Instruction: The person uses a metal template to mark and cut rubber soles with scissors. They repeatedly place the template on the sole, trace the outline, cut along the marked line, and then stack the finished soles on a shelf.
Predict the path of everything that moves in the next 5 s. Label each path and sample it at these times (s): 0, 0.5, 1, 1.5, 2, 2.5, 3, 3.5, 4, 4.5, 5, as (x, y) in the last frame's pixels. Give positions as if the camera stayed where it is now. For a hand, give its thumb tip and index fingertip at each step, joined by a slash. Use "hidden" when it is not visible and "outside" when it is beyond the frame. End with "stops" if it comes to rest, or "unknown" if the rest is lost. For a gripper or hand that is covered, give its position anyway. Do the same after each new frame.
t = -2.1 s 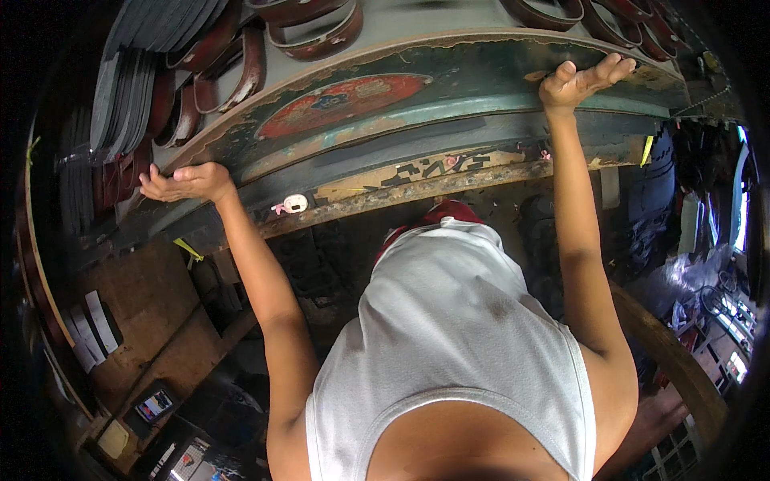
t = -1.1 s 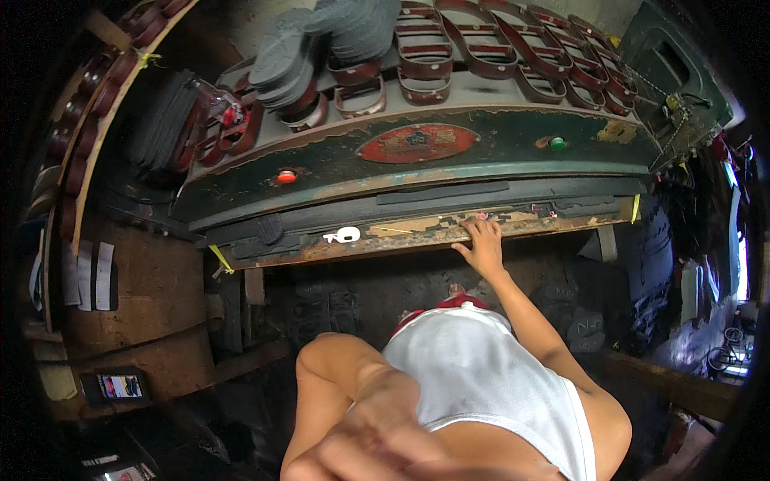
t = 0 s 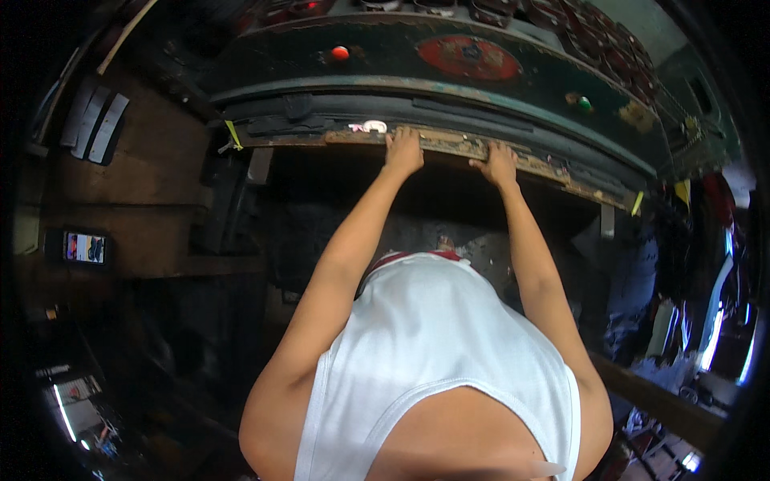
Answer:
metal sole-shaped cutting die: hidden (474, 102) (474, 108) (473, 79) (510, 106) (538, 131) (522, 134) (509, 113) (570, 138) (558, 124) (557, 124)
rubber sheet with sole cutouts: (451, 111) (451, 111) (458, 101) (444, 107) (402, 70) (242, 197) hidden hidden hidden hidden hidden
gray rubber sole: hidden hidden hidden hidden (547, 127) (534, 129) (521, 124) (470, 141) (418, 119) (418, 119) hidden
gray treaded rubber sole: (286, 115) (286, 115) (286, 115) (286, 115) (286, 115) (286, 115) (286, 115) (286, 115) (296, 83) (420, 91) (423, 91)
left hand: (420, 153)/(414, 134) (416, 157)/(413, 138) (399, 104)/(395, 107) (390, 109)/(378, 118) (320, 104)/(318, 105) (222, 225)/(212, 234) (370, 200)/(369, 208) (449, 117)/(449, 106) (316, 108)/(288, 99) (409, 127)/(394, 101) (412, 122)/(399, 98)
right hand: (472, 163)/(489, 143) (471, 170)/(486, 154) (480, 120)/(487, 106) (506, 105)/(505, 105) (569, 105)/(545, 92) (548, 139)/(538, 132) (519, 128)/(521, 121) (493, 129)/(507, 118) (561, 137)/(573, 142) (538, 133)/(552, 127) (407, 163)/(409, 155)

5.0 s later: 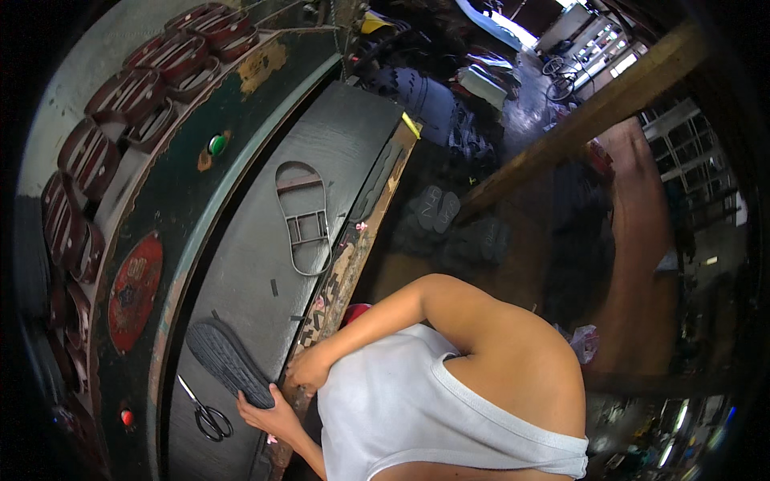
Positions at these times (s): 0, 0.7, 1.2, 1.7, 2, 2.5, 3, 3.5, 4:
gray treaded rubber sole: (229, 361) (227, 353) (233, 352) (237, 355) (230, 352) (255, 324) (259, 306) (250, 296) (250, 296)
thin wooden stick: hidden hidden hidden hidden hidden (294, 334) (285, 329) (274, 325) (229, 355)
left hand: (269, 385)/(237, 391) (262, 376)/(236, 385) (263, 370)/(235, 374) (255, 367)/(228, 366) (258, 371)/(229, 371) (284, 343)/(251, 344) (291, 350)/(276, 338) (286, 342)/(281, 348) (251, 354)/(248, 356)
right hand: (312, 397)/(297, 385) (309, 410)/(288, 377) (309, 388)/(283, 368) (294, 382)/(285, 368) (294, 378)/(289, 371) (287, 327)/(285, 337) (279, 337)/(279, 344) (277, 340)/(276, 340) (283, 327)/(268, 321)

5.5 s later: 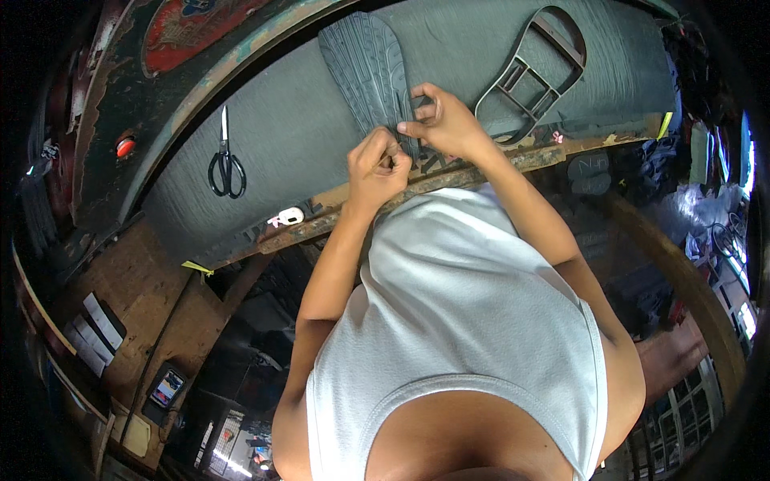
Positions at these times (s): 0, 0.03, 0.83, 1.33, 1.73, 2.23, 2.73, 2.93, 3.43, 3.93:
gray treaded rubber sole: (371, 82) (371, 82) (402, 94) (427, 77) (412, 72) (409, 78) (413, 71) (425, 82) (426, 96) (455, 144)
thin wooden stick: (391, 154) (391, 154) (347, 159) (398, 187) (360, 166) (367, 160) (336, 162) (363, 185) (353, 186) (330, 228)
left hand: (398, 147)/(389, 154) (397, 148)/(388, 154) (367, 148)/(353, 136) (416, 170)/(409, 157) (384, 140)/(374, 152) (387, 137)/(376, 148) (373, 142)/(361, 153) (377, 184)/(376, 182) (348, 192)/(353, 187) unknown
right hand: (402, 129)/(415, 95) (402, 129)/(415, 95) (414, 141)/(426, 115) (412, 109)/(424, 98) (406, 103)/(417, 85) (403, 104)/(413, 85) (411, 109)/(422, 86) (423, 119)/(435, 85) (446, 130)/(437, 87) (471, 162)/(431, 119)

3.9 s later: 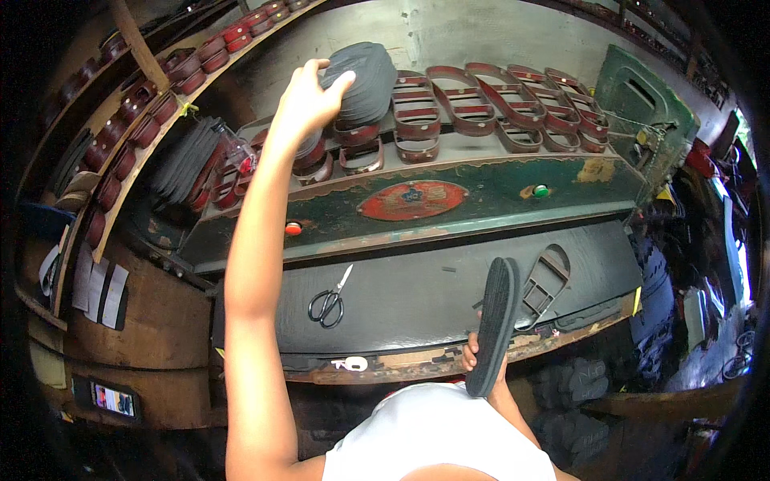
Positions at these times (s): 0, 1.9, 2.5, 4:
stack of gray rubber soles: (361, 84) (491, 293) (476, 316) (419, 298)
left hand: (351, 83)/(325, 70) (463, 360)/(510, 318) (462, 384)/(495, 350) (388, 345)/(386, 291)
right hand: (502, 336)/(481, 314) (514, 319)/(495, 297) (512, 345)/(494, 324) (465, 277)/(466, 255)

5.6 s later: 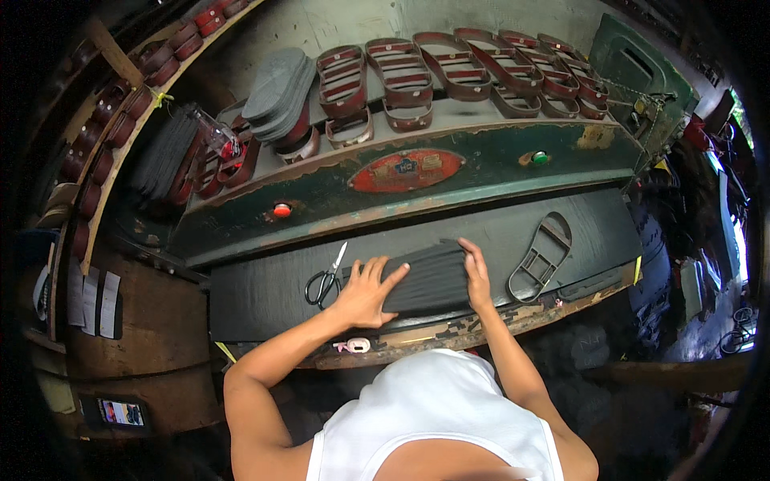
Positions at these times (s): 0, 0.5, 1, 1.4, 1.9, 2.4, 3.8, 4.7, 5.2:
metal sole-shaped cutting die: (540, 257) (539, 256) (523, 263) (491, 248) (483, 164) (489, 125) hidden hidden hidden
stack of gray rubber soles: (421, 280) (337, 44) (335, 55) stops
red metal sole cutting dies: (399, 71) (399, 71) (399, 71) (399, 71) (446, 68) (442, 66) hidden hidden hidden
left hand: (394, 317)/(406, 263) (327, 22)/(329, 31) (382, 102)/(369, 68) (487, 333)/(479, 296) (508, 272)/(473, 232) (501, 184)/(485, 159) (382, 300)/(383, 290) (277, 312)/(280, 310) (280, 310)/(283, 308)
right hand: (473, 255)/(462, 241) (529, 281)/(545, 251) (517, 290)/(525, 260) (487, 270)/(487, 234) (460, 92)/(452, 71) (456, 81)/(444, 68) (432, 109)/(421, 80) (432, 368)/(430, 369) (400, 335)/(408, 344)

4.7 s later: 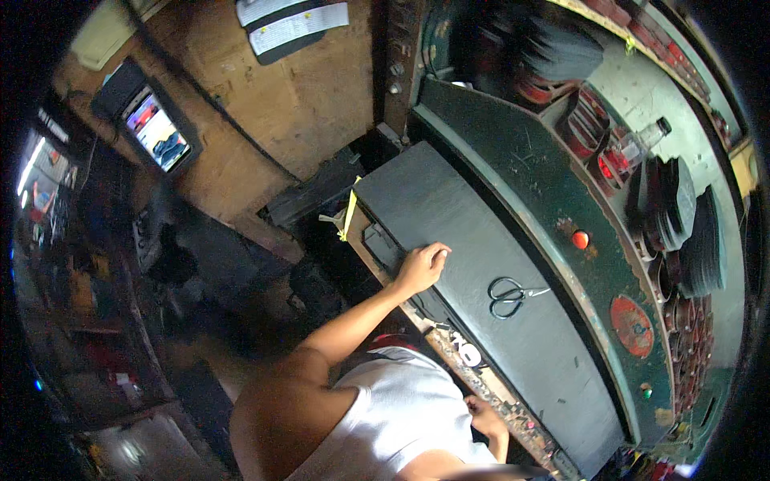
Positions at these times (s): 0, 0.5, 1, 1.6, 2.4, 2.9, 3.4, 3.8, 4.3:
left hand: (445, 253)/(446, 253) (448, 254)/(449, 254) (449, 255)/(447, 257) (449, 254)/(449, 253) (447, 254)/(448, 252) (328, 350)/(330, 346) (264, 372)/(268, 376) (230, 279)/(230, 296) (231, 276)/(236, 279)
right hand: (464, 408)/(460, 406) (482, 371)/(477, 380) (490, 364)/(480, 377) (487, 366)/(480, 376) (492, 362)/(483, 371) (499, 354)/(488, 359) (497, 372)/(502, 366) (420, 449)/(420, 445) (407, 442)/(408, 437)

